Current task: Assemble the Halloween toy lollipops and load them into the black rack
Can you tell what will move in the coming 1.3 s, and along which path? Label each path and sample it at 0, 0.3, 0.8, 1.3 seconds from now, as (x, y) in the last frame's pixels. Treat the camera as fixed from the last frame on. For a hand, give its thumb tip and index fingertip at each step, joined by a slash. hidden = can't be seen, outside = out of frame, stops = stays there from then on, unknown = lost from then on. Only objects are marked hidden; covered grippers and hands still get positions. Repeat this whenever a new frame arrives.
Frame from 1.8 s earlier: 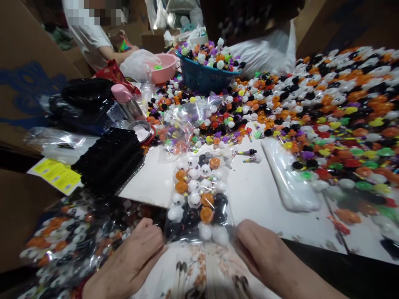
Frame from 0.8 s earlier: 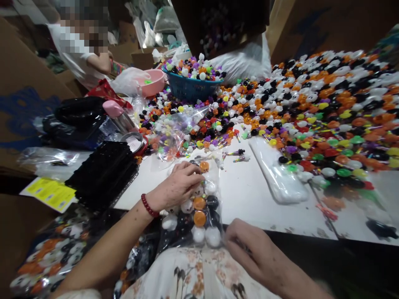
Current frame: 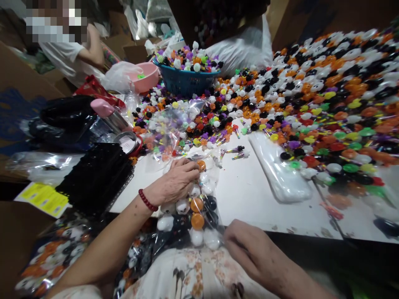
left hand: (194, 180)/(198, 185) (193, 181)/(198, 185) (196, 180)/(195, 184) (180, 202)/(182, 191)
right hand: (232, 241)/(229, 248) (232, 238)/(223, 239) (204, 211)/(196, 203) (217, 231)/(208, 231)

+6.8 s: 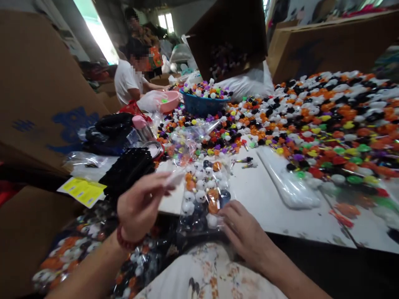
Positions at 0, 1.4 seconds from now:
small white paper label: (176, 177) (197, 189)
left hand: (163, 186)/(163, 179) (187, 249)/(190, 242)
right hand: (224, 220)/(217, 217) (217, 234)/(218, 242)

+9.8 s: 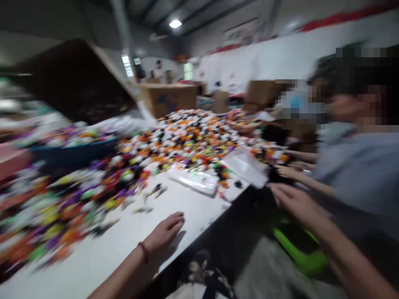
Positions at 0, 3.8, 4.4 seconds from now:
left hand: (181, 231)/(183, 228) (155, 172)/(156, 167) (135, 189)/(133, 192)
right hand: (267, 186)/(262, 186) (154, 196)/(156, 200) unknown

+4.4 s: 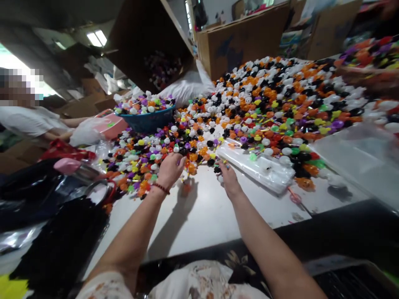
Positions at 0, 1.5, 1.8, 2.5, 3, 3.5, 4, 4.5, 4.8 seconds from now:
toy stick with black collar: hidden (226, 184) (225, 201) (202, 223) (201, 224) (204, 217) (204, 212) (229, 182) (229, 182)
orange pumpkin topper: hidden hidden (196, 204) (192, 216) (194, 217) (199, 217) (201, 209) (220, 176) (220, 176)
toy stick with orange collar: hidden hidden hidden (187, 186) (187, 186) (187, 186) (187, 186) (197, 184) (202, 182)

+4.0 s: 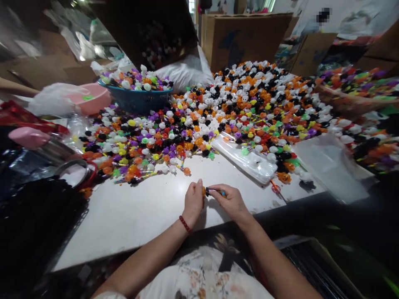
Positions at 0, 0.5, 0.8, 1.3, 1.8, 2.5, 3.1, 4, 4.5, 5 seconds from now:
toy stick with black collar: (213, 192) (235, 166) stops
orange pumpkin topper: (203, 191) (224, 162) stops
toy stick with orange collar: (185, 171) (195, 170) (200, 169) (209, 167) (213, 171) (212, 190) (217, 180) (225, 169) stops
orange pumpkin topper: hidden hidden hidden hidden (195, 168) (203, 190) (207, 179) (216, 164) stops
left hand: (200, 179)/(201, 190) (187, 173)/(190, 172) (189, 171)/(190, 172) (192, 149)/(192, 143) (193, 169)/(194, 167) (204, 180)/(202, 190) (207, 170)/(205, 181) (187, 157)/(189, 154) (183, 148)/(183, 146) (190, 169)/(192, 169)
right hand: (211, 190)/(209, 188) (215, 177)/(211, 171) (196, 176)/(196, 167) (207, 170)/(208, 163) (212, 172)/(209, 167) (208, 189)/(207, 190) (213, 183)/(212, 179) (233, 169)/(231, 164) (212, 184)/(211, 182) (213, 178)/(210, 176)

